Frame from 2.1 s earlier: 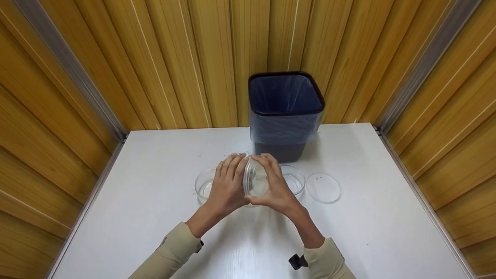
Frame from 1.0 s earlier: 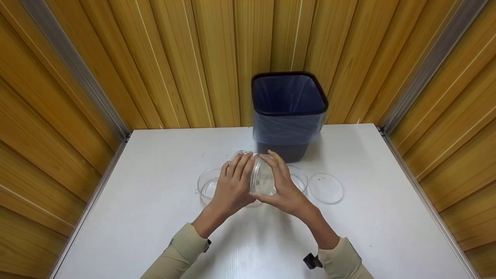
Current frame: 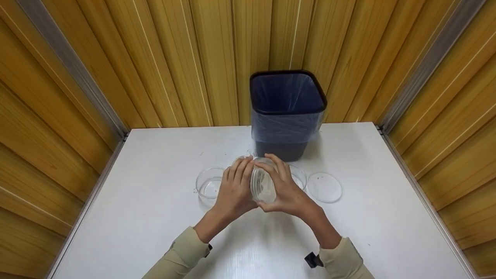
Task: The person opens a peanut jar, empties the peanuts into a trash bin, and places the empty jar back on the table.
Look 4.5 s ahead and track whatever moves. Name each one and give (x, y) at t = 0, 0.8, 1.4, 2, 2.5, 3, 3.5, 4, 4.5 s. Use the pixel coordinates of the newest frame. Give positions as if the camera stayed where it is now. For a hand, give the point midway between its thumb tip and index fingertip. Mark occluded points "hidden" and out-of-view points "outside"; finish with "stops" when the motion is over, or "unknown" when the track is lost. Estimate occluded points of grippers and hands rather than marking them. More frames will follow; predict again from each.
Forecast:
clear jar of peanuts: (246, 179) (243, 182) (240, 181) (220, 176) (216, 178) (219, 180) (217, 183) stops
clear round plastic lid: (264, 181) (261, 183) (271, 180) (270, 178) (268, 175) (262, 173) (258, 167) (252, 164) (245, 163)
left hand: (264, 185) (260, 187) (248, 186) (224, 181) (219, 182) (221, 186) (219, 188) stops
right hand: (261, 187) (258, 196) (266, 186) (272, 181) (270, 177) (268, 177) (262, 169) (256, 165) (249, 165)

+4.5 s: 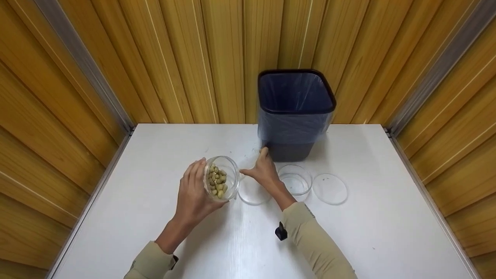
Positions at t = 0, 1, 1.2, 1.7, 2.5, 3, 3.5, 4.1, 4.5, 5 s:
clear jar of peanuts: (219, 180) (220, 180) (221, 180) (218, 181) (225, 182) (225, 182) (227, 181) (228, 179) (230, 177) (233, 173)
left hand: (221, 184) (222, 183) (222, 184) (220, 185) (227, 187) (226, 187) (229, 186) (230, 185) (231, 181) (236, 179)
right hand: (254, 163) (250, 163) (249, 161) (250, 158) (265, 152) (301, 134) (336, 115) (336, 106) stops

